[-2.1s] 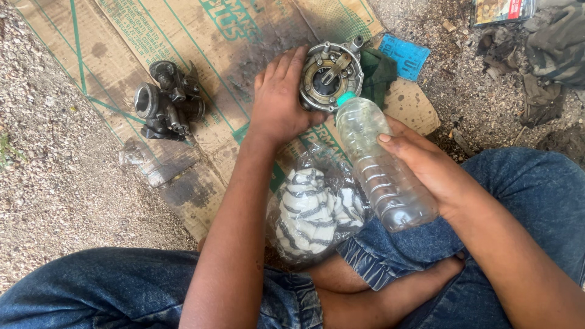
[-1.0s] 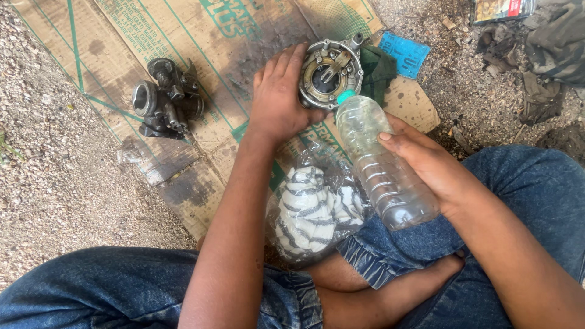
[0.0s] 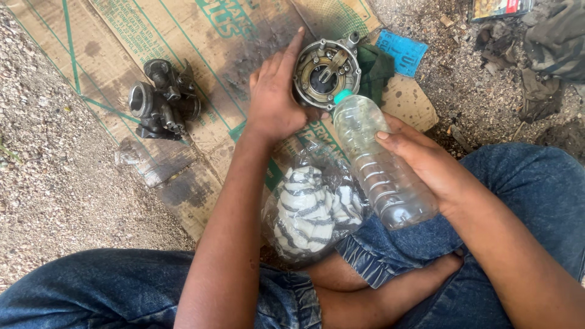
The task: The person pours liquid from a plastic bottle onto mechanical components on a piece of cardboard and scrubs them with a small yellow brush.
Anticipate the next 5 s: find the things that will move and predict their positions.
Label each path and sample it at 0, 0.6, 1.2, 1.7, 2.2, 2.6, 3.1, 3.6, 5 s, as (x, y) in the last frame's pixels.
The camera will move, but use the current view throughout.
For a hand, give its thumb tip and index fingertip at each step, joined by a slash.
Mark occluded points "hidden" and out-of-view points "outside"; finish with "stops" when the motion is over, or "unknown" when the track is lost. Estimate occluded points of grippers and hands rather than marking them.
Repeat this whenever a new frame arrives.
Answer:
clear plastic bottle with green cap: (383, 160) (383, 160) (388, 157) (389, 157) (390, 155) (391, 156) (391, 157) (391, 156) (411, 153)
right hand: (383, 136)/(369, 117) (384, 136)/(368, 117) (387, 131)/(370, 116) (388, 131)/(369, 118) (391, 130)/(370, 117) (391, 132)/(372, 115) (391, 131)/(372, 117) (391, 131)/(371, 115) (417, 134)/(399, 108)

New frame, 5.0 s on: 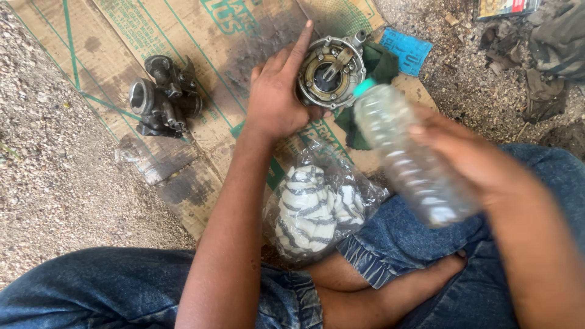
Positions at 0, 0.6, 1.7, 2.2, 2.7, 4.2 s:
clear plastic bottle with green cap: (413, 154) outside outside stops
round silver metal housing: (331, 71) (325, 75) (333, 46) (340, 37) (350, 55) (350, 46)
left hand: (325, 118)/(307, 24) (322, 120)/(303, 28) (342, 89)/(295, 14) (341, 86)/outside (359, 98)/(310, 47) (368, 84)/(308, 12)
right hand: (419, 134)/(401, 108) outside (369, 37)/(356, 27) (377, 32)/(358, 17) (383, 38)/(372, 35) (385, 31)/(363, 39)

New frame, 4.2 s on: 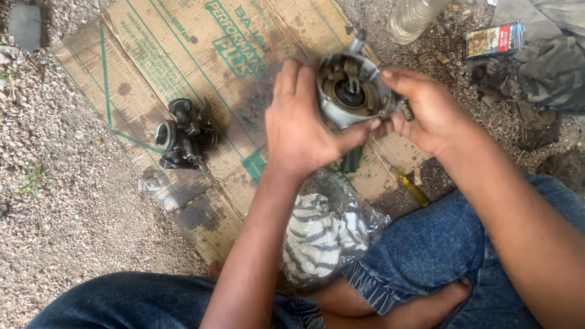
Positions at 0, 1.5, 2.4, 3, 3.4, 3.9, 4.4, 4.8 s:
round silver metal housing: (354, 88) (366, 81) (375, 89) (360, 91) (364, 87) (375, 87) (366, 86) (371, 66)
left hand: (372, 124)/(314, 62) (373, 125)/(320, 89) (389, 131)/(333, 103) (387, 113)/(319, 92) (373, 131)/(325, 90) (377, 132)/(329, 100) (380, 117)/(333, 76) (360, 117)/(324, 59)
right hand: (386, 73)/(367, 79) (401, 58)/(384, 45) (409, 62)/(392, 47) (395, 74)/(384, 82) (387, 66)/(382, 47) (399, 57)/(386, 58) (390, 61)/(374, 76) (407, 43)/(395, 26)

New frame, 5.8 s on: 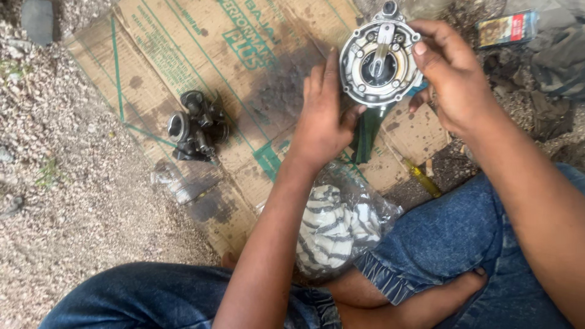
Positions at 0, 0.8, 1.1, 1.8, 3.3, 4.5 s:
round silver metal housing: (381, 62) (379, 65) (373, 70) (378, 79) (391, 65) (386, 49)
left hand: (360, 110)/(330, 48) (357, 109)/(333, 45) (360, 113)/(331, 54) (377, 108)/(341, 65) (303, 62)/(287, 49) (289, 65)/(284, 59)
right hand: (418, 49)/(408, 32) (415, 47)/(406, 48) (405, 51)/(408, 38) (408, 62)/(394, 70) (420, 50)/(409, 56) (422, 35)/(406, 15)

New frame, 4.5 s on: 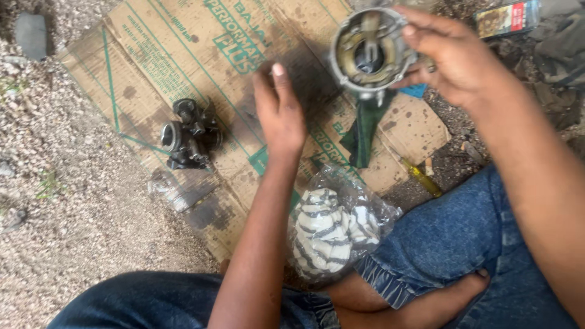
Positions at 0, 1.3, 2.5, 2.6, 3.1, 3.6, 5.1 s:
round silver metal housing: (372, 51) (359, 84) (352, 57) (343, 62) (338, 84) (275, 11) (340, 31)
left hand: (276, 71)/(273, 65) (259, 68)/(244, 65) (313, 78)/(314, 76) (322, 79)/(316, 77) (251, 108)/(237, 91) unknown
right hand: (406, 36)/(390, 17) (388, 52)/(370, 46) (387, 57)/(380, 40) (381, 64)/(373, 45) (360, 82)/(362, 63) (286, 13)/(293, 2) (363, 9)/outside

